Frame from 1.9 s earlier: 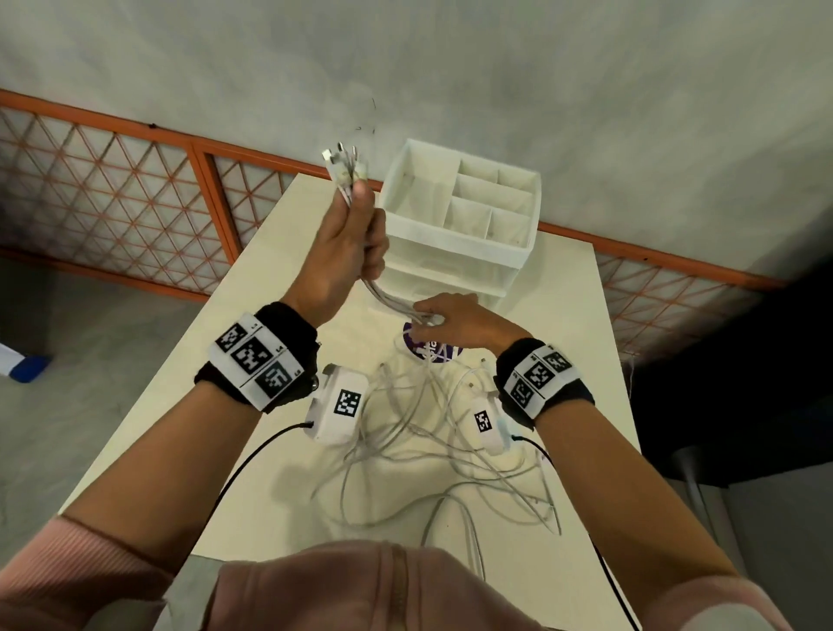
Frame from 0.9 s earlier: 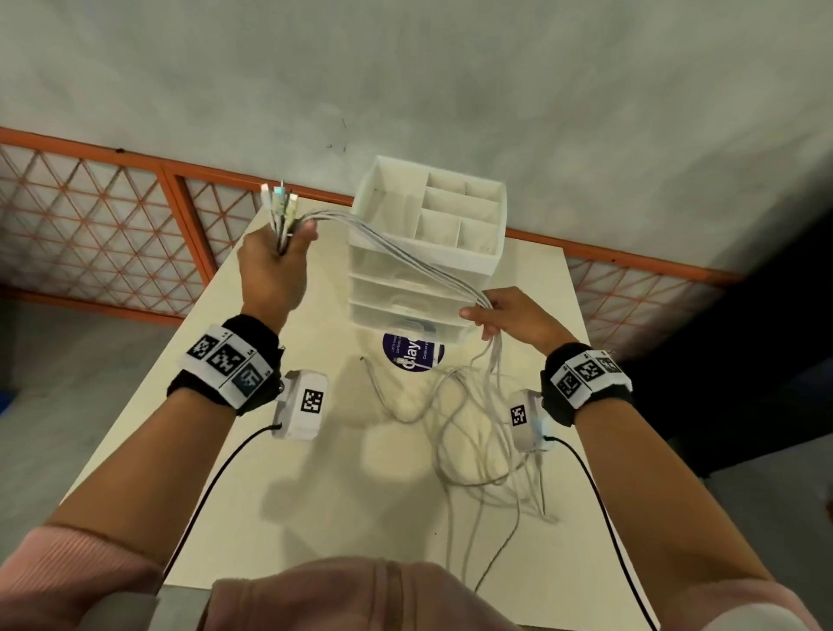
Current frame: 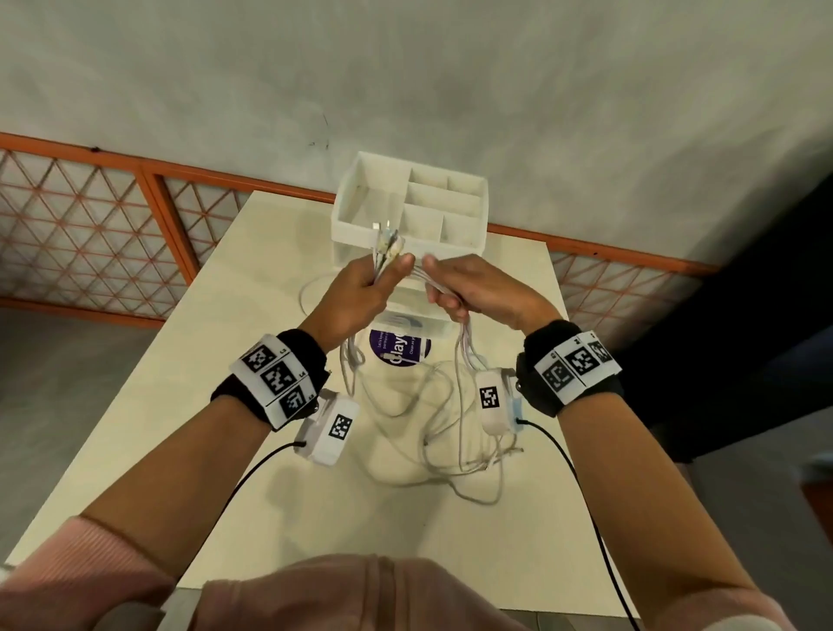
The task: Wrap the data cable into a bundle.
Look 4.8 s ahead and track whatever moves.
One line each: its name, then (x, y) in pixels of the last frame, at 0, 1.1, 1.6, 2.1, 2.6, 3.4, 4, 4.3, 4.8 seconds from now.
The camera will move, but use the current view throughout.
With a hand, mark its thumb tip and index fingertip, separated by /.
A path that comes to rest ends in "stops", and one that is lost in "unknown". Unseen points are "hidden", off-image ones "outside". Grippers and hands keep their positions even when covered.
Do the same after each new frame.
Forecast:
bundle of white data cables: (456, 364) (366, 434) (349, 453) (364, 418) (372, 426) (373, 434) (380, 441) stops
left hand: (411, 254)/(402, 295) (329, 371)/(307, 376) (326, 386)/(318, 389) (330, 358)/(309, 369) (371, 303)/(369, 326) (385, 310)/(371, 309) (329, 256)/(332, 280) (336, 317)/(328, 326) (381, 292)/(352, 324)
right hand: (419, 262)/(429, 300) (462, 432)/(472, 451) (397, 402)/(397, 401) (386, 374)/(384, 364) (371, 355)/(376, 335) (431, 341)/(431, 359) (504, 363)/(506, 369) (526, 452)/(519, 443) (406, 278)/(406, 280)

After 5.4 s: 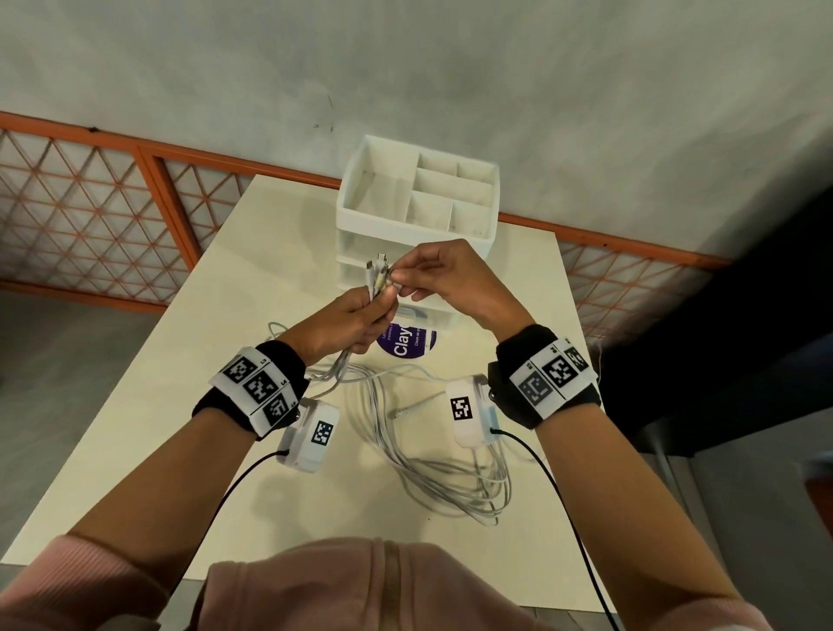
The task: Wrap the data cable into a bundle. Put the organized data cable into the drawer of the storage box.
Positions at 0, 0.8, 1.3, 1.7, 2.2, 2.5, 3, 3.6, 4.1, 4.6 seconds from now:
bundle of white data cables: (388, 429) (381, 419) (381, 420) (380, 423) (381, 425) (386, 418) (404, 391) (431, 380) (425, 357) (402, 331)
left hand: (396, 285)/(388, 321) (393, 288)/(419, 319) (406, 302)/(400, 340) (405, 302)/(399, 342) (409, 296)/(403, 325) (386, 241)/(392, 275) (344, 275)/(360, 289) (401, 283)/(400, 328) (360, 237)/(366, 281) (412, 267)/(427, 281)
right hand: (393, 275)/(390, 273) (401, 276)/(401, 273) (392, 277)/(399, 268) (402, 272)/(398, 267) (389, 263)/(389, 265) (367, 330)/(366, 303) (392, 273)/(414, 312) (414, 268)/(429, 305) (430, 294)/(436, 325) (410, 263)/(382, 275)

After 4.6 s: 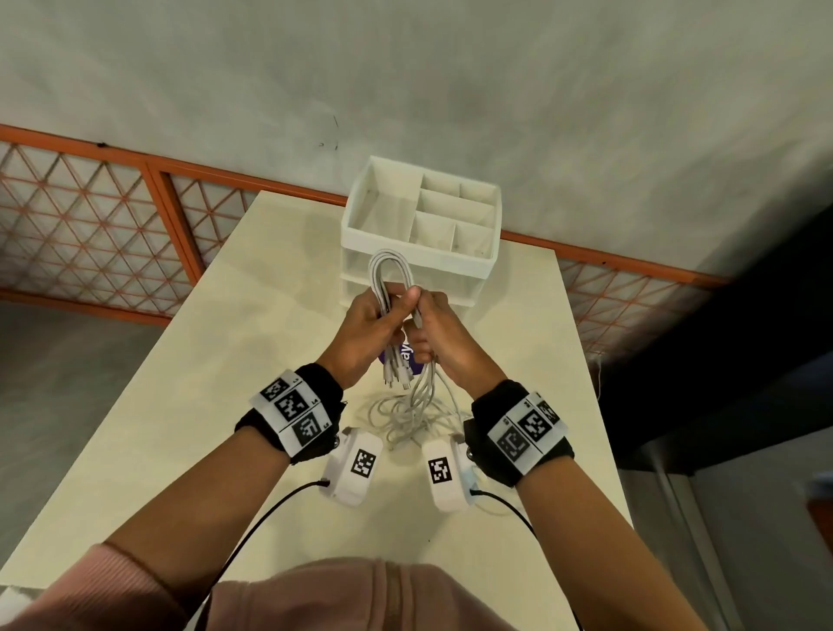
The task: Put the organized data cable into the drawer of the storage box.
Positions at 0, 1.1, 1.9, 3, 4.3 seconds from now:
bundle of white data cables: (406, 351) (350, 322) (378, 335) (402, 337) (405, 308)
left hand: (417, 288)/(431, 302) (316, 234)/(323, 254) (391, 247)/(374, 271) (439, 278)/(447, 314) (421, 293)/(399, 325)
right hand: (414, 284)/(386, 295) (371, 348)/(351, 316) (425, 315)/(406, 318) (407, 328)/(437, 280) (448, 249)/(458, 303)

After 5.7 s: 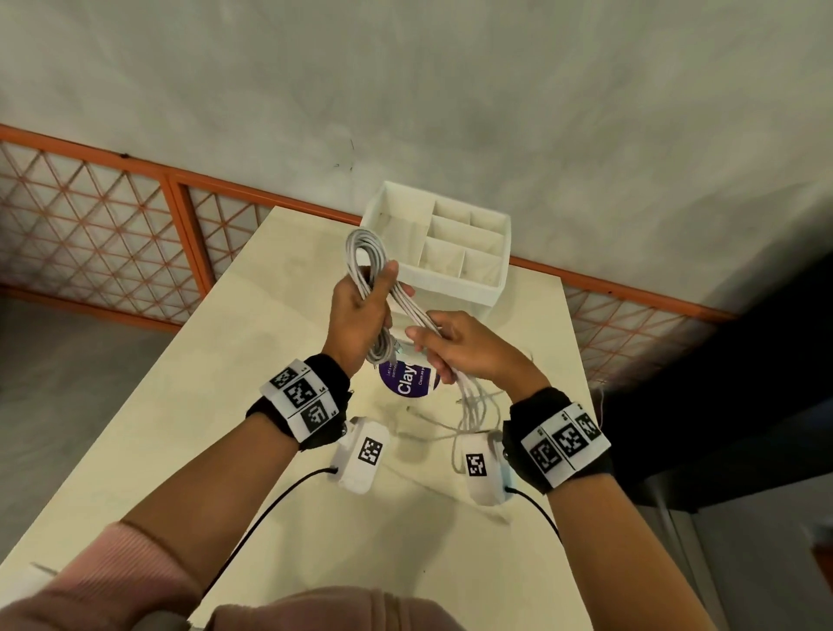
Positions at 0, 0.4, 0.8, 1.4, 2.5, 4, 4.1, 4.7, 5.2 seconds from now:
bundle of white data cables: (384, 299) (359, 298) (359, 307) (356, 314) (395, 343) (410, 335) (409, 335) (399, 341) (409, 324)
left hand: (394, 262)/(408, 294) (356, 257)/(370, 285) (363, 261)/(369, 280) (355, 248)/(354, 273) (436, 322)/(417, 348) (430, 294)/(431, 337) (432, 296)/(438, 326) (421, 302)/(441, 324) (424, 293)/(436, 326)
right hand: (406, 327)/(413, 344) (387, 331)/(376, 295) (380, 349)/(360, 315) (417, 371)/(399, 354) (419, 349)/(447, 332) (444, 311)/(428, 315) (434, 314)/(423, 304) (422, 316)/(417, 303) (397, 327)/(387, 326)

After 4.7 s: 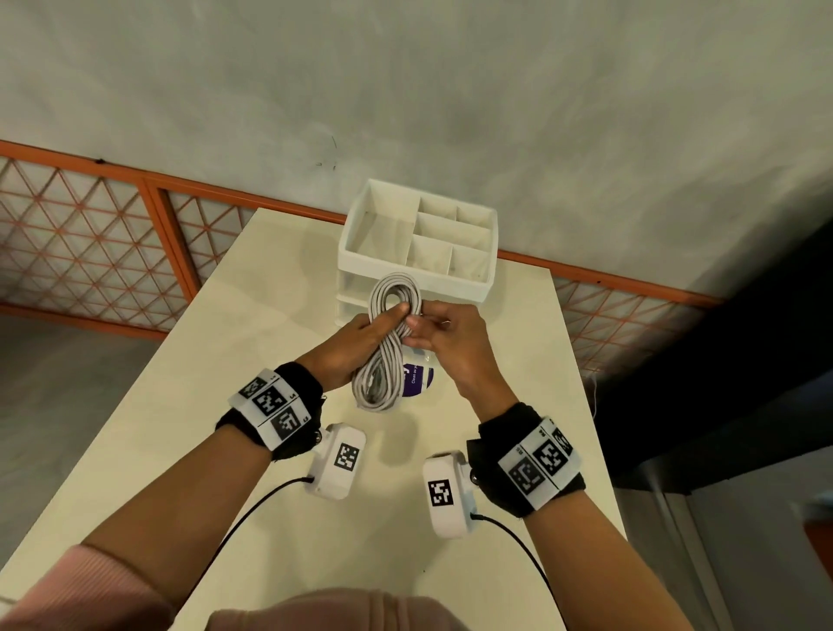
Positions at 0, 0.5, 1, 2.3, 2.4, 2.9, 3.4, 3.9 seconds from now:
bundle of white data cables: (388, 342) (397, 325) (411, 337) (415, 373) (417, 378) (443, 367) (413, 320) (410, 333)
translucent white plastic drawer: (357, 312) (357, 312) (357, 312) (357, 312) (357, 312) (411, 317) (391, 343) (390, 341)
left hand: (409, 302)/(431, 323) (411, 293)/(424, 326) (435, 318)/(439, 327) (407, 316)/(402, 328) (410, 324)/(404, 334) (389, 308)/(406, 326) (385, 347)/(403, 366) (379, 353)/(398, 368)
right hand: (410, 316)/(405, 302) (385, 329)/(376, 327) (390, 384)/(389, 353) (398, 391)/(419, 374) (406, 394)/(419, 381) (440, 390)/(443, 393) (418, 346)/(415, 328) (404, 344)/(409, 347)

